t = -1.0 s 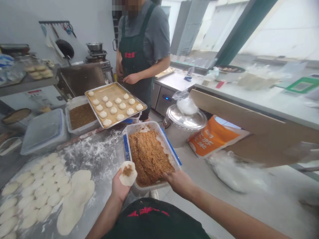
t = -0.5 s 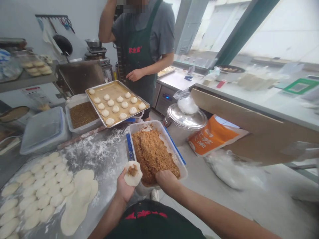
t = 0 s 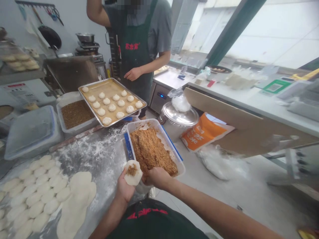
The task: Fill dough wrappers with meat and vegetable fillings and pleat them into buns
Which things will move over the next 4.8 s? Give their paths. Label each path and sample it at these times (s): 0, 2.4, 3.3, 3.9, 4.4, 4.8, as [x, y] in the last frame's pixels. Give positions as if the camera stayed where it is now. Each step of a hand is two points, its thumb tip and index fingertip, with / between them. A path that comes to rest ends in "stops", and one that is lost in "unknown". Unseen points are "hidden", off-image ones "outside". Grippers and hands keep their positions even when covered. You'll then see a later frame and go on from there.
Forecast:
dough wrapper filled and pleated into a bun: [133, 172] [127, 169] [136, 161] [138, 158] stops
flat metal filling spatula: hidden hidden [145, 162] [154, 161] [149, 162] hidden
left hand: [128, 168]/[132, 164] [122, 163]/[126, 160] [132, 152]/[136, 151] [132, 150]/[138, 147] stops
right hand: [152, 179]/[152, 179] [148, 177]/[149, 177] [160, 166]/[152, 165] [161, 160]/[163, 166] [161, 160]/[161, 165] unknown

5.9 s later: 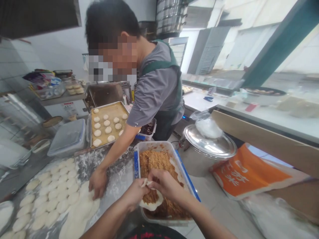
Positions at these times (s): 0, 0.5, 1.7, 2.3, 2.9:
dough wrapper filled and pleated into a bun: [151, 196] [147, 186] [143, 184] stops
left hand: [153, 189]/[154, 188] [149, 178]/[150, 173] [151, 183]/[149, 176] [146, 175]/[147, 170] [145, 175]/[146, 171]
right hand: [152, 184]/[149, 182] [150, 177]/[152, 181] [149, 175]/[149, 180] [148, 176]/[144, 173] [149, 176]/[147, 180]

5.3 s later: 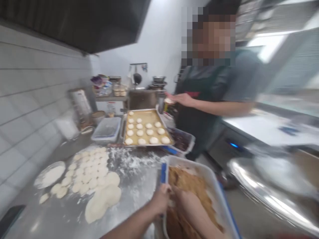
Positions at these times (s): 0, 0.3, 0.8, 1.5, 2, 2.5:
left hand: [175, 193]/[176, 191] [176, 196]/[175, 189] [167, 183]/[178, 191] [168, 183]/[176, 196] stops
right hand: [176, 201]/[172, 196] [180, 199]/[178, 196] [182, 198]/[183, 202] [179, 206]/[176, 201] [181, 205]/[178, 199] [180, 204]/[177, 197]

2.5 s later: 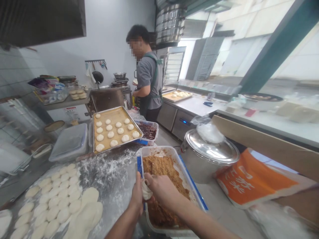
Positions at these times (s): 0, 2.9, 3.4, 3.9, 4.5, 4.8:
dough wrapper filled and pleated into a bun: [146, 190] [157, 189] [155, 181] [156, 184] [156, 182] [156, 182]
left hand: [139, 173]/[150, 186] [148, 174]/[160, 182] unknown
right hand: [153, 190]/[150, 185] [166, 186]/[167, 190] [164, 179]/[164, 182] [165, 191]/[165, 188] [165, 179]/[162, 180] [165, 178]/[164, 182]

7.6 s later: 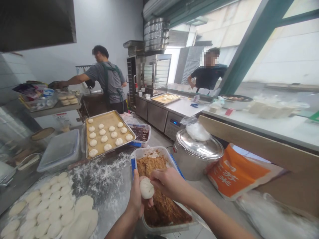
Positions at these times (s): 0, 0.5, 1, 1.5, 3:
dough wrapper filled and pleated into a bun: [147, 188] [145, 187] [145, 184] [144, 186] [115, 172]
left hand: [137, 170]/[152, 181] [137, 169]/[151, 180] [135, 168]/[150, 177] [135, 169]/[149, 183] [105, 163]/[117, 168]
right hand: [154, 179]/[153, 183] [153, 178]/[150, 181] [153, 178]/[151, 181] [151, 180]/[151, 183] [117, 171]/[114, 167]

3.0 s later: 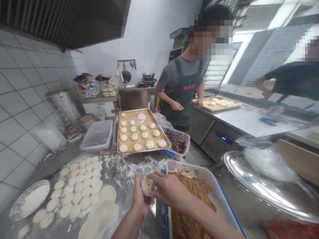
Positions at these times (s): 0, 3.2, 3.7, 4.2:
dough wrapper filled and pleated into a bun: [148, 187] [142, 123] stops
left hand: [139, 172]/[150, 183] [86, 210]/[85, 210] [103, 211]/[93, 209] [104, 208]/[100, 209]
right hand: [154, 192]/[150, 183] [153, 139]/[153, 136] unknown

